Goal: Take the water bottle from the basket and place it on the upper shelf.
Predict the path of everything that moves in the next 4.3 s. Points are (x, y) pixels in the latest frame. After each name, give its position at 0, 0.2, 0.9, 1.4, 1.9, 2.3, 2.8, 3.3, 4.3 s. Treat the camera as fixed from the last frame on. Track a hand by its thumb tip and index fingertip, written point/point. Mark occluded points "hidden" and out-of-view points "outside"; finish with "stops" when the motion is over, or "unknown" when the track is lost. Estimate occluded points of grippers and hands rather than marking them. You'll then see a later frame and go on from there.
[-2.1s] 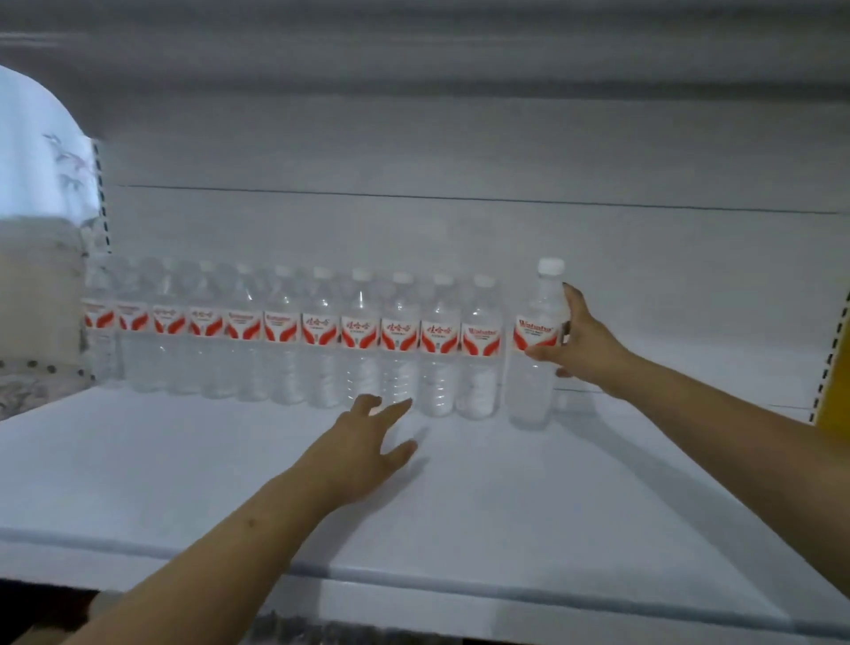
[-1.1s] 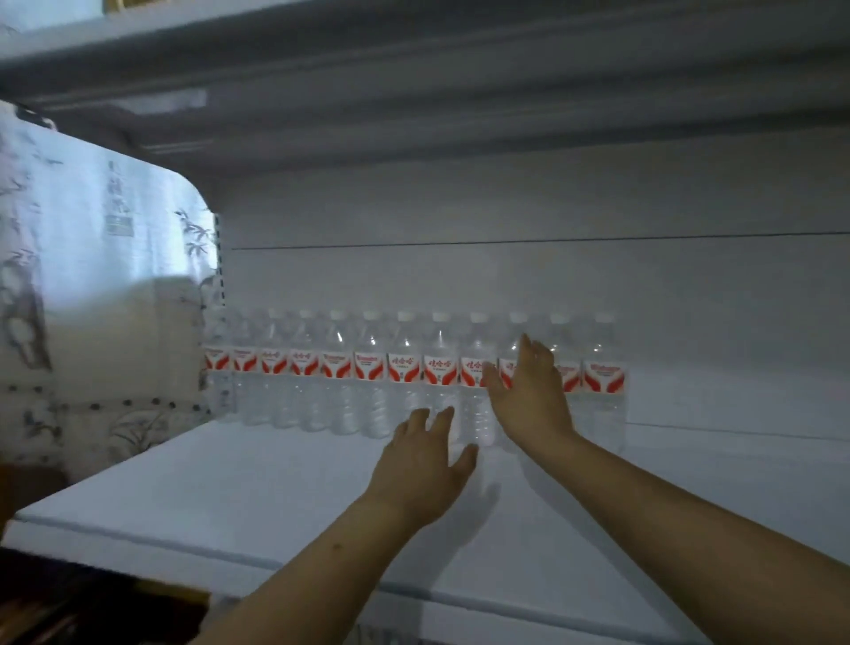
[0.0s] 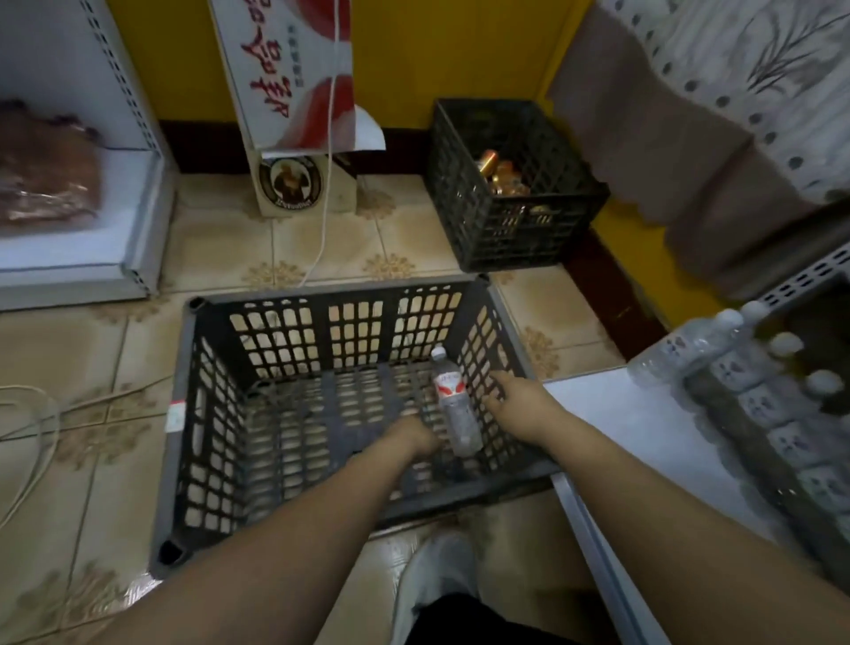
clear water bottle with red label: (456, 403) (456, 403) (459, 397) (456, 381) (556, 336) outside hidden outside hidden
left hand: (444, 429)/(435, 432) (462, 419)/(451, 423) (477, 406)/(456, 424) (447, 412)/(438, 405) (529, 451)/(504, 353) outside outside outside unknown
right hand: (483, 392)/(489, 371) (480, 389)/(485, 370) (480, 375)/(482, 369) (480, 322)/(468, 348) (618, 261)/(600, 264) unknown

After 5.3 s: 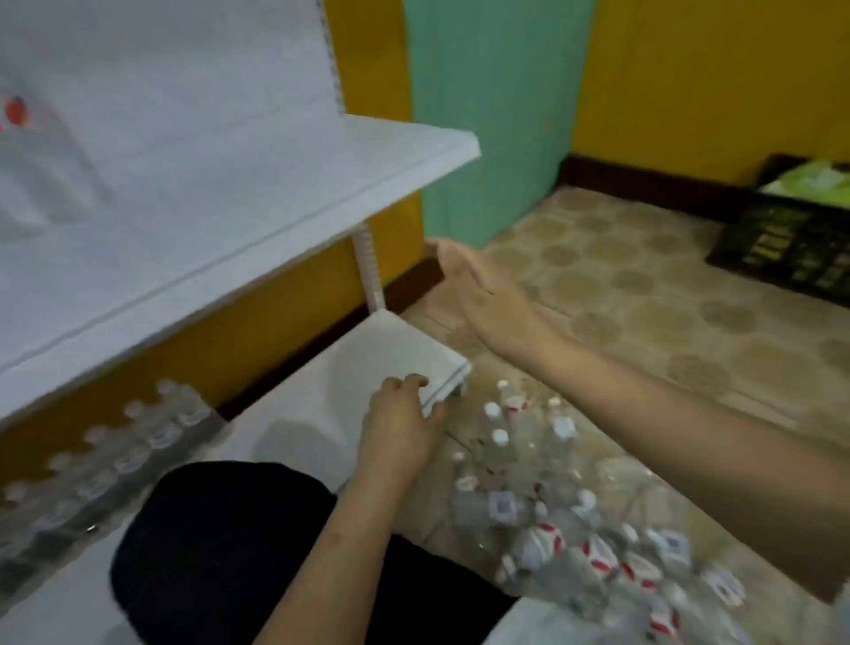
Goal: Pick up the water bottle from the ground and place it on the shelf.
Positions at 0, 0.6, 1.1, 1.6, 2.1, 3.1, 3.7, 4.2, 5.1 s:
clear water bottle with red label: (498, 461) (502, 458) (502, 451) (513, 393) (484, 352) hidden hidden hidden hidden
left hand: (440, 396)/(428, 378) (496, 469)/(486, 469) (490, 455)/(484, 459) (504, 451)/(471, 411) (498, 399)/(462, 376) outside outside unknown
right hand: (440, 249)/(422, 252) (496, 446)/(501, 438) (503, 435)/(510, 436) (528, 342)/(536, 359) (477, 335)/(494, 300) unknown

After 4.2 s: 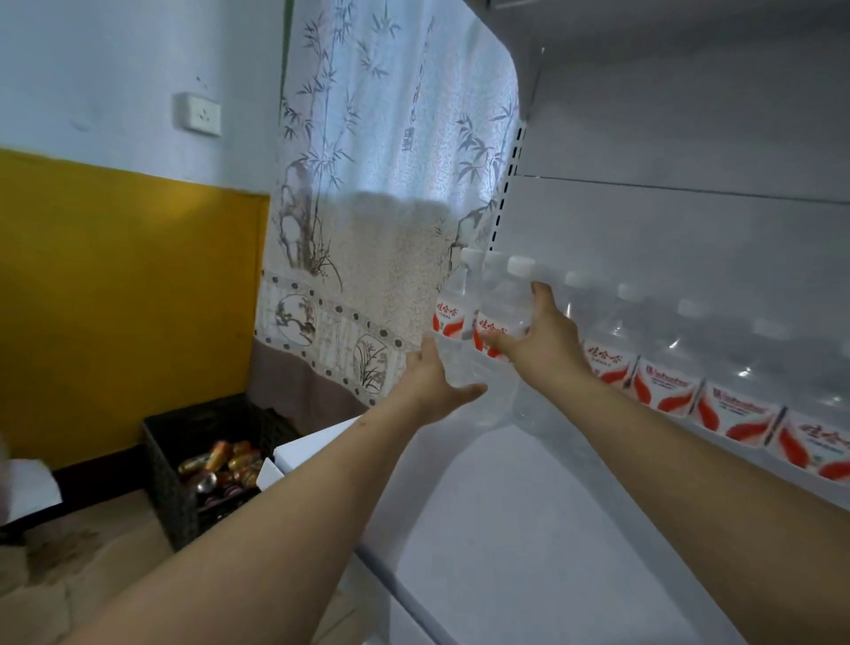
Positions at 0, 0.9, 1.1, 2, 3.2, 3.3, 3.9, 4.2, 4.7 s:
left hand: (497, 388)/(438, 325) (577, 447)/(524, 379) (849, 598)/(728, 447) unknown
right hand: (477, 330)/(523, 284) (601, 327)/(625, 314) (783, 341)/(816, 292) unknown

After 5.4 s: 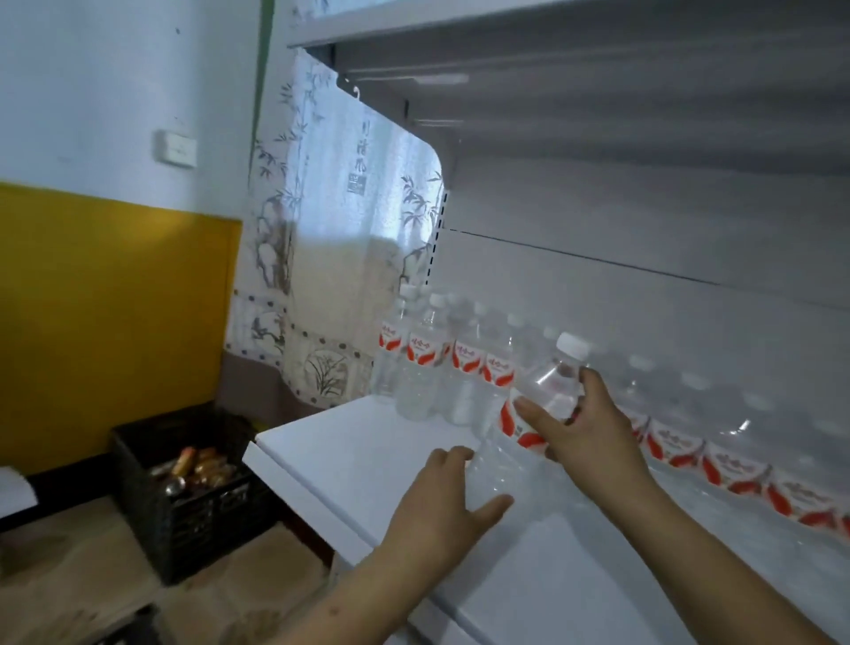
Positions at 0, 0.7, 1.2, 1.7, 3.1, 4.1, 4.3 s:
clear water bottle with red label: (534, 423) (453, 367) (450, 365) (455, 370) stops
left hand: (516, 492)/(482, 445) (454, 429)/(432, 387) (452, 432)/(443, 389) (628, 501)/(605, 438) unknown
right hand: (510, 396)/(551, 360) (438, 357)/(476, 331) (449, 377)/(477, 347) (611, 368)/(653, 338) unknown

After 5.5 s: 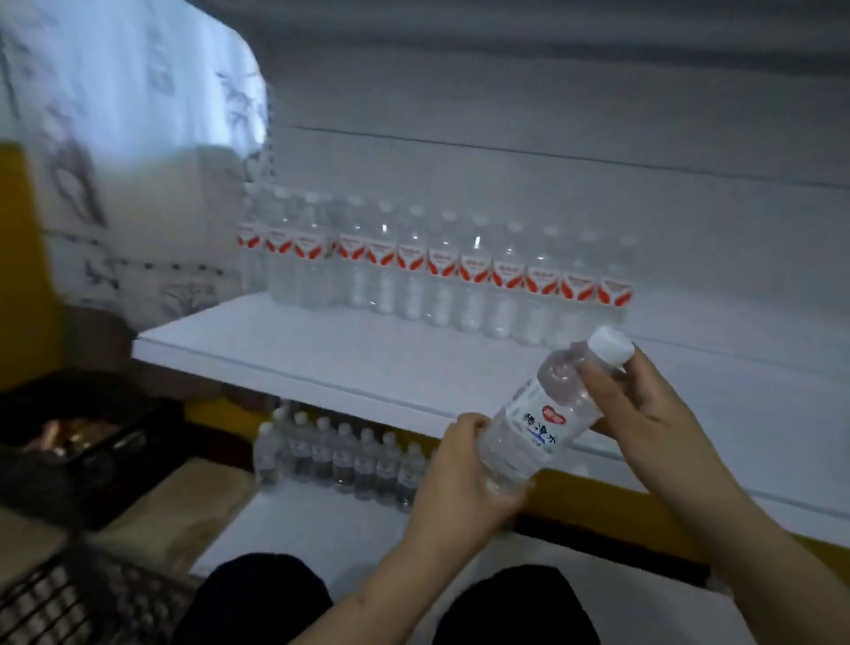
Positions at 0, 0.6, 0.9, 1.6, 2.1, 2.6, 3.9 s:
clear water bottle with white label: (547, 414) (234, 476) (261, 480) (271, 458) (264, 464) (271, 466) (271, 466)
left hand: (540, 481)/(501, 429) (243, 518)/(211, 484) (261, 520)/(228, 512) (294, 486)/(270, 469) (294, 486)/(273, 470) (318, 487)/(307, 468) outside
right hand: (581, 362)/(570, 340) (229, 459)/(228, 449) (264, 461)/(268, 456) (271, 438)/(273, 432) (268, 442)/(279, 433) (288, 428)/(306, 414) outside

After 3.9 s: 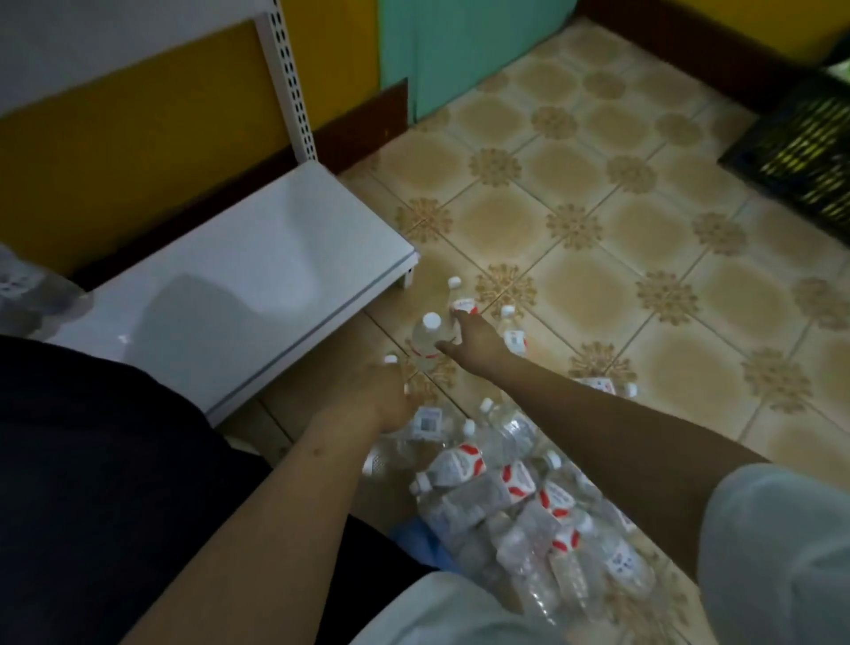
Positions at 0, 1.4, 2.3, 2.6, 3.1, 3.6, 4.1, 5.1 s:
clear water bottle with red label: (429, 342) (303, 194) hidden hidden hidden hidden hidden hidden
left hand: (423, 394)/(416, 388) (364, 284)/(306, 253) unknown
right hand: (436, 346)/(455, 315) (287, 51)/(318, 62) unknown

